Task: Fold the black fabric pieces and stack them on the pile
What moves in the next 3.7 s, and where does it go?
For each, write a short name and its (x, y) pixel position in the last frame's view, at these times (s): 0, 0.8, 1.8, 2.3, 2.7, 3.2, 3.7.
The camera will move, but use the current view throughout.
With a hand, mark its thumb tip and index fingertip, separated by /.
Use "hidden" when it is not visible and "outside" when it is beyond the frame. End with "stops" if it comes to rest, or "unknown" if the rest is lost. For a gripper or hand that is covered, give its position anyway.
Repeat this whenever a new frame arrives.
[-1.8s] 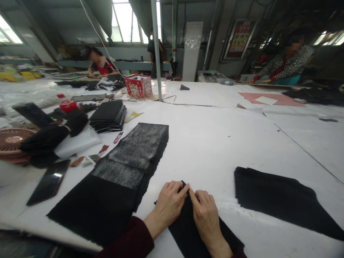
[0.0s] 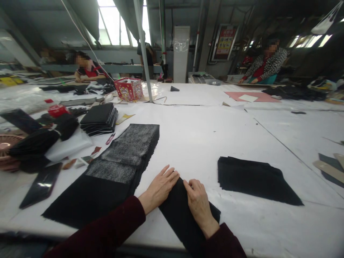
black fabric piece: (182, 211) (186, 217) (191, 220) (193, 222) (193, 221) (193, 222) (182, 213)
left hand: (172, 185)/(181, 176) (179, 191)/(190, 184) (189, 200)/(201, 196) (193, 206)/(210, 202) (194, 208)/(214, 206) (189, 204)/(205, 198) (179, 182)/(178, 181)
right hand: (188, 188)/(183, 181) (201, 200)/(193, 192) (213, 213)/(205, 204) (219, 219)/(210, 209) (230, 231)/(219, 219) (218, 224)/(210, 208) (208, 209)/(207, 206)

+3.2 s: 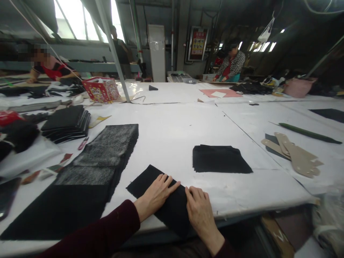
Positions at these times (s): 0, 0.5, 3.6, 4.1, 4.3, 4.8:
black fabric piece: (170, 202) (160, 197) hidden hidden hidden (218, 159)
black fabric piece: (56, 211) (56, 211) (73, 214) outside outside (158, 200)
left hand: (167, 188)/(180, 181) (157, 172)/(156, 172) (40, 201)/(48, 200) unknown
right hand: (191, 198)/(184, 188) (182, 188)/(181, 186) (107, 200)/(98, 198) unknown

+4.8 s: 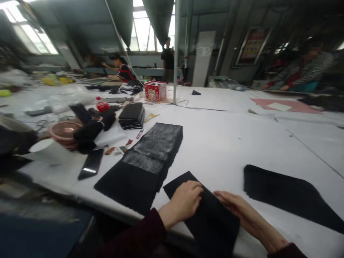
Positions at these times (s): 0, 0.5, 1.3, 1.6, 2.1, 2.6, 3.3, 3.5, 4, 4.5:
black fabric piece: (207, 215) (208, 215) (202, 204) (202, 202) (200, 201) (201, 203) (205, 211) (206, 211) (210, 214) (212, 217)
left hand: (201, 201)/(206, 196) (200, 192)/(204, 188) (198, 184)/(205, 178) (197, 184)/(204, 178) (196, 180)/(200, 173) (194, 179)/(202, 175) (195, 183)/(207, 178) (197, 186)/(208, 181) (202, 192)/(214, 189) (207, 200)/(221, 198)
right hand: (221, 195)/(215, 195) (209, 184)/(207, 181) (208, 189)/(203, 181) (207, 188)/(202, 181) (207, 188)/(202, 181) (204, 182)/(201, 175) (213, 194)/(207, 187) (217, 199)/(211, 192) (225, 210)/(218, 202) (232, 219)/(224, 210)

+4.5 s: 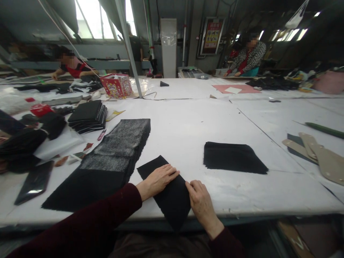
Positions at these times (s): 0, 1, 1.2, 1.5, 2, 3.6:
black fabric piece: (170, 192) (171, 194) (169, 194) (167, 190) (165, 189) (204, 153)
left hand: (170, 179)/(182, 174) (174, 185)/(190, 182) (174, 184)/(187, 178) (169, 178)/(178, 172) (169, 167)/(168, 168) (110, 180)/(112, 183)
right hand: (190, 189)/(185, 184) (204, 194)/(194, 185) (189, 184)/(182, 173) (187, 189)/(181, 177) (187, 186)/(185, 175) (180, 162)/(180, 158)

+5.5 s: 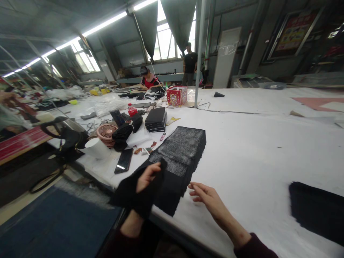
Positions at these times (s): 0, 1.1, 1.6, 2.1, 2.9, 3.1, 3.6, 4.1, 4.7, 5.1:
black fabric piece: (140, 190) (244, 221) (239, 215) (238, 208) (237, 207) (237, 208) (237, 212) (236, 213) (243, 221) (248, 228)
left hand: (166, 174)/(166, 173) (234, 199)/(235, 194) (230, 187)/(235, 183) (228, 186)/(236, 182) (228, 186)/(234, 181) (227, 184)/(233, 177) (226, 187)/(235, 183) (223, 178)/(232, 175) (224, 185)/(235, 182) (224, 188)/(240, 187)
right hand: (194, 186)/(188, 185) (240, 190)/(239, 188) (239, 191)/(235, 185) (239, 192)/(234, 183) (239, 192)/(233, 185) (238, 192)/(233, 186) (237, 192)/(232, 187) (234, 186)/(230, 183) (243, 196)/(237, 189) (249, 205)/(242, 197)

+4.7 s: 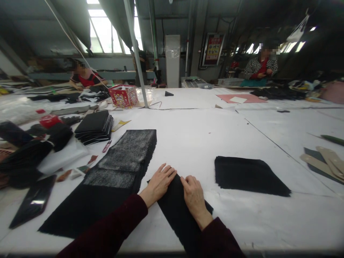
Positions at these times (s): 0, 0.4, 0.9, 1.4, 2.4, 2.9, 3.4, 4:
black fabric piece: (178, 209) (181, 212) (182, 212) (183, 212) (186, 215) stops
left hand: (169, 179)/(179, 172) (170, 182)/(182, 176) (175, 186)/(185, 181) (180, 191)/(191, 185) (187, 199)/(205, 198) (187, 202)/(206, 199) (187, 196)/(195, 188) (194, 205)/(194, 189)
right hand: (185, 183)/(180, 178) (189, 189)/(184, 184) (196, 196)/(190, 191) (203, 205)/(196, 199) (212, 217)/(204, 209) (220, 224)/(211, 212) (206, 210)/(203, 201) (210, 201)/(206, 197)

